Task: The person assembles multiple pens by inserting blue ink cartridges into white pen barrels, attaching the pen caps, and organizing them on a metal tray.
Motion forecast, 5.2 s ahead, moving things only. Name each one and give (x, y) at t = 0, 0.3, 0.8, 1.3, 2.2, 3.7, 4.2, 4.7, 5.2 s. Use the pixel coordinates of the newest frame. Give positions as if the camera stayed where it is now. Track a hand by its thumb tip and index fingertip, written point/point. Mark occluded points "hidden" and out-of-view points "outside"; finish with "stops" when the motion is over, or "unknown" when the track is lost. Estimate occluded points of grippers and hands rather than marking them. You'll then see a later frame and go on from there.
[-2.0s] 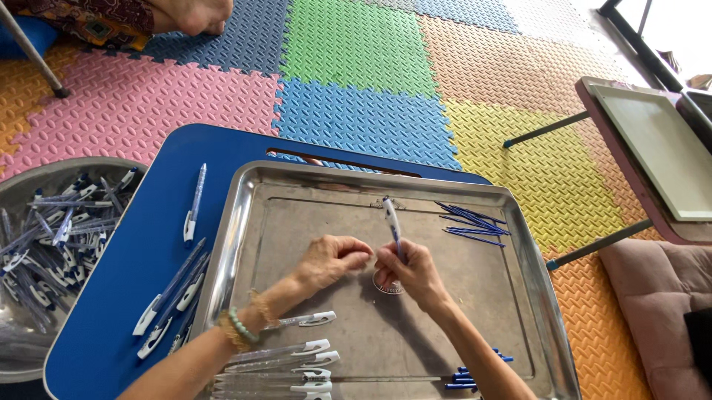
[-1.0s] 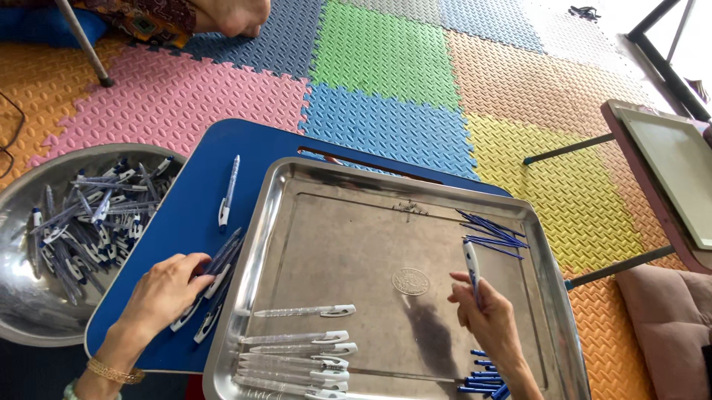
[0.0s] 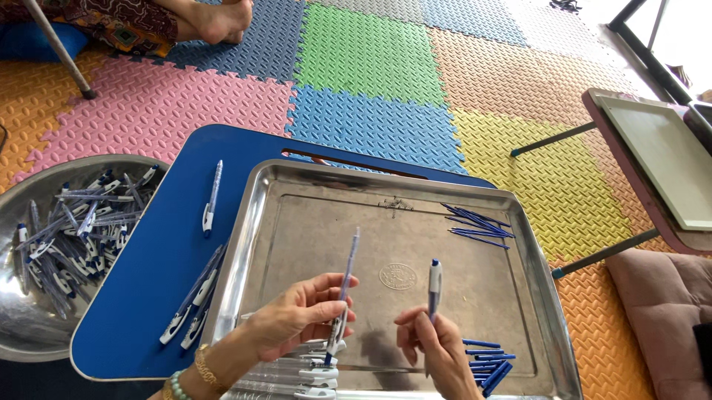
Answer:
blue and white pen: (433, 300) (429, 275) (448, 288) (485, 294) (451, 304) (534, 274) (492, 330) (456, 296) (515, 229)
clear pen with white clip: (344, 296) (365, 299) (368, 270) (361, 312) (361, 311) (327, 329) (331, 327) (354, 329) (330, 318)
blue pen plunger tube: hidden hidden hidden hidden hidden (479, 289) (477, 345) (478, 342) (479, 339)
thin blue ink cartridge: hidden hidden hidden hidden hidden (399, 292) (405, 293) (421, 316) (480, 240)
left hand: (342, 307)/(356, 286) (358, 309)/(376, 293) (348, 275)/(353, 255) (367, 296)/(375, 261) (366, 296)/(378, 285) (358, 316)/(379, 302) (363, 309)/(383, 299) (388, 321)/(406, 318) (366, 307)/(378, 306)
right hand: (419, 315)/(396, 323) (412, 290)/(393, 271) (420, 296)/(409, 290) (469, 290)/(436, 298) (389, 297)/(395, 294) (504, 279)/(489, 289) (493, 347)/(504, 361) (431, 313)/(428, 295) (498, 242)/(497, 253)

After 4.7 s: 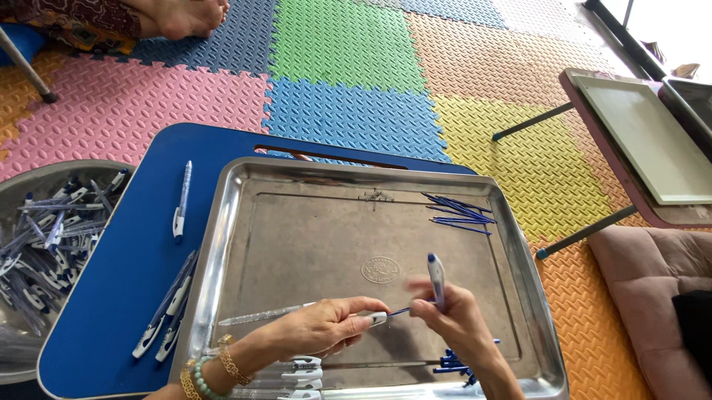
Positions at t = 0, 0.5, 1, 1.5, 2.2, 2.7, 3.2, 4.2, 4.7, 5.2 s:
blue and white pen: (437, 287) (496, 214) (429, 256) (391, 262) (497, 240) (457, 235) (453, 234) hidden hidden hidden
clear pen with white clip: (332, 330) (307, 320) (320, 283) (308, 271) (275, 323) stops
clear pen with white clip: (182, 200) (182, 200) (182, 200) (182, 200) (182, 200) (182, 200) (182, 200) (182, 200) (182, 200) (160, 191)
thin blue ink cartridge: (403, 310) (462, 227) (462, 234) (462, 234) (458, 229) (434, 240) (433, 242) hidden hidden hidden
left hand: (368, 318)/(388, 313) (347, 304)/(361, 302) (353, 297)/(360, 291) (326, 285)/(325, 287) (269, 321)/(279, 295) (358, 255)/(366, 241) (407, 244)/(403, 240) (196, 212)/(198, 196) (156, 217)/(149, 208) (142, 220)/(142, 212)
right hand: (413, 305)/(410, 287) (479, 228)/(479, 239) (419, 268)/(397, 267) (379, 282)/(371, 286) (485, 240)/(483, 235) (452, 244)/(456, 239) (449, 243)/(453, 238) unknown

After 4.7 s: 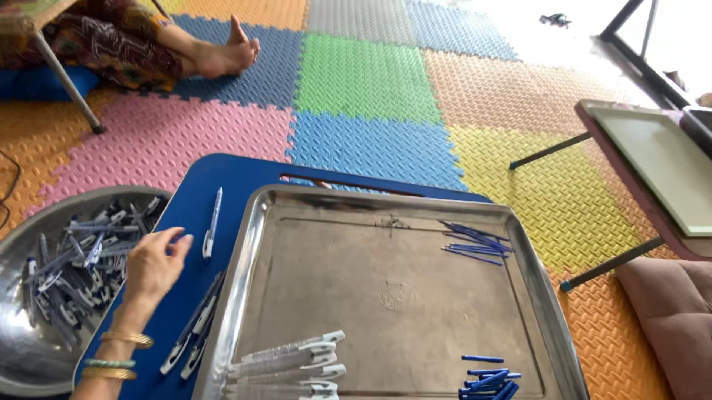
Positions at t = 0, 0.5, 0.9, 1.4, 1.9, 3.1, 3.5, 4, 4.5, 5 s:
blue and white pen: hidden hidden hidden outside (453, 344) (407, 380) (440, 358) (450, 315) (538, 280) (508, 305)
clear pen with white clip: (212, 223) (194, 215) (322, 345) (343, 316) (343, 332) (357, 340) (361, 341) (356, 342) (343, 362) (348, 354)
blue pen plunger tube: hidden hidden hidden hidden hidden hidden hidden hidden (474, 298) (473, 345)
left hand: (187, 238)/(182, 230) (175, 241)/(175, 234) (285, 329)/(297, 300) (341, 295)/(347, 267) (349, 297)/(371, 292) (370, 311)/(380, 300) (377, 313)/(389, 306) (376, 317)/(394, 307) (375, 338)/(392, 332) (384, 334)/(402, 324)

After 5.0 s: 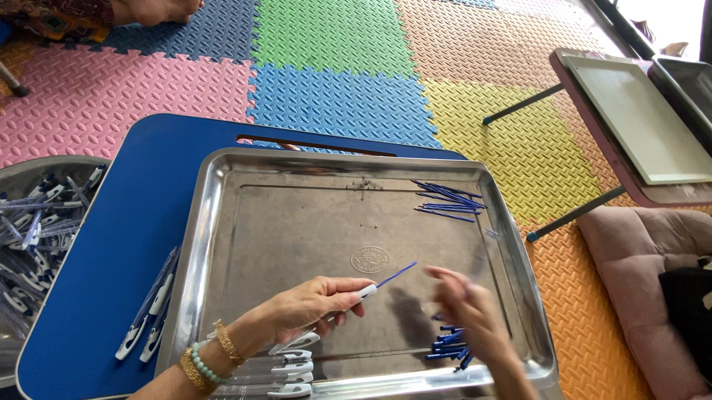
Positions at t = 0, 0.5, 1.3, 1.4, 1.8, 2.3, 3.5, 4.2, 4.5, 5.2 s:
blue and white pen: (481, 261) (494, 208) (449, 320) (449, 323) (413, 281) (369, 206) (388, 217) (427, 263) (411, 277) (361, 340)
clear pen with white clip: (323, 321) (263, 303) (302, 222) (281, 233) (257, 314) (262, 313) hidden hidden hidden hidden
clear pen with white clip: (147, 304) (147, 304) (147, 304) (147, 304) (147, 304) (145, 302) (301, 300) (304, 286) (308, 289) (313, 285)
blue pen plunger tube: (447, 300) (432, 286) (456, 330) hidden hidden hidden hidden hidden hidden hidden
thin blue ink cartridge: (396, 274) (436, 226) (437, 207) (437, 207) (437, 207) hidden hidden hidden hidden hidden
left hand: (358, 300)/(377, 287) (308, 301)/(310, 291) (320, 237)/(321, 235) (315, 241)/(318, 246) (288, 314)/(292, 301) (165, 288)/(165, 270) (298, 289)/(309, 270) (319, 264)/(340, 259) (324, 261)/(345, 261) (322, 266)/(340, 257)
right hand: (443, 280)/(426, 272) (464, 217)/(454, 218) (470, 327)/(454, 315) (473, 333)/(458, 320) (419, 289)/(408, 279) (365, 221)/(364, 218) (365, 232)/(350, 245) (380, 256)/(369, 270) (348, 271)/(352, 268) (331, 300)/(328, 283)

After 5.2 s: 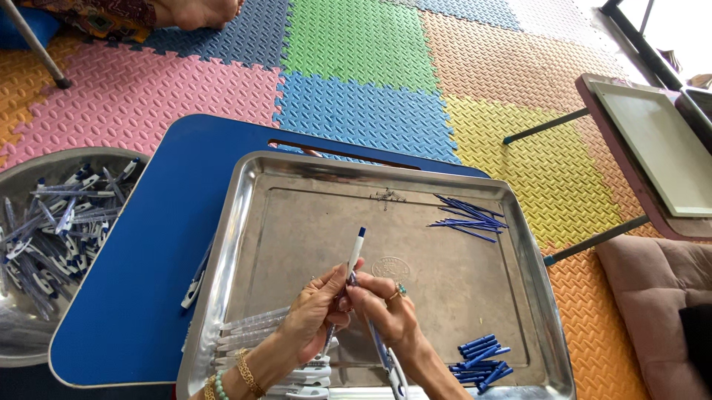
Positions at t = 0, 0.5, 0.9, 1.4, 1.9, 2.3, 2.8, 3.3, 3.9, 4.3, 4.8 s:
blue and white pen: (380, 347) (429, 266) (457, 243) (495, 244) (484, 303) (481, 292) (483, 249) (522, 224) (485, 214) (514, 214) (529, 223)
clear pen with white clip: (346, 287) (339, 313) (329, 331) (329, 341) (316, 339) (326, 340) (323, 328) (317, 284) (279, 320) stops
blue pen plunger tube: hidden hidden (401, 285) (430, 279) (477, 340) (457, 321) stops
thin blue ink cartridge: hidden hidden hidden (394, 306) (379, 295) (396, 297) (409, 285) (460, 236) (423, 243) (453, 239) (475, 236)
left hand: (346, 271)/(363, 264) (360, 300)/(383, 284) (359, 316)/(381, 290) (372, 324)/(393, 312) (354, 311)/(376, 298) (369, 316)/(393, 297) (362, 310)/(383, 292) (355, 268)/(365, 254) (332, 329)/(340, 293) (361, 263)/(369, 262) (328, 265)/(330, 261)
right hand: (353, 305)/(352, 287) (388, 273)/(377, 275) (420, 259)/(412, 277) (454, 259)/(440, 269) (485, 326)/(488, 338) (461, 313)/(447, 297) (441, 268)/(433, 281) (496, 230)/(489, 234) (458, 228)/(451, 233) (488, 227)/(480, 230) (506, 231)/(501, 235)

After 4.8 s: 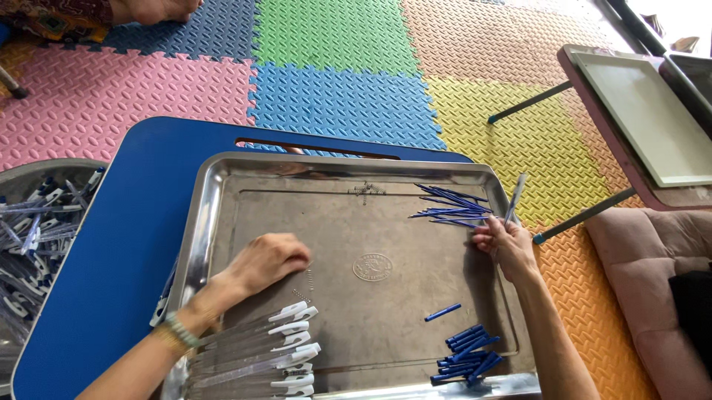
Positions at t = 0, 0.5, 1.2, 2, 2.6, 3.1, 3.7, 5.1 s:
blue and white pen: (513, 206) (432, 311) (447, 332) (452, 321) (443, 321) (434, 319) (350, 362) (418, 314)
clear pen with white clip: (165, 294) (165, 294) (165, 294) (165, 294) (161, 282) (135, 301) (317, 340) (310, 329)
blue pen plunger tube: (443, 312) (453, 339) hidden hidden hidden hidden hidden hidden
left hand: (306, 266)/(309, 261) (300, 297)/(303, 292) (348, 235)/(339, 240) (184, 274)/(180, 246) (165, 289)/(169, 272) (149, 320)/(144, 278) (291, 334)/(328, 322) (319, 289)/(346, 287)
right hand: (490, 215)/(486, 220) (446, 317)/(432, 301) (462, 337)/(450, 327) (434, 327)/(426, 328) (425, 331)/(418, 324) (414, 327)/(406, 310) (359, 352)/(345, 334) (343, 307)/(346, 298)

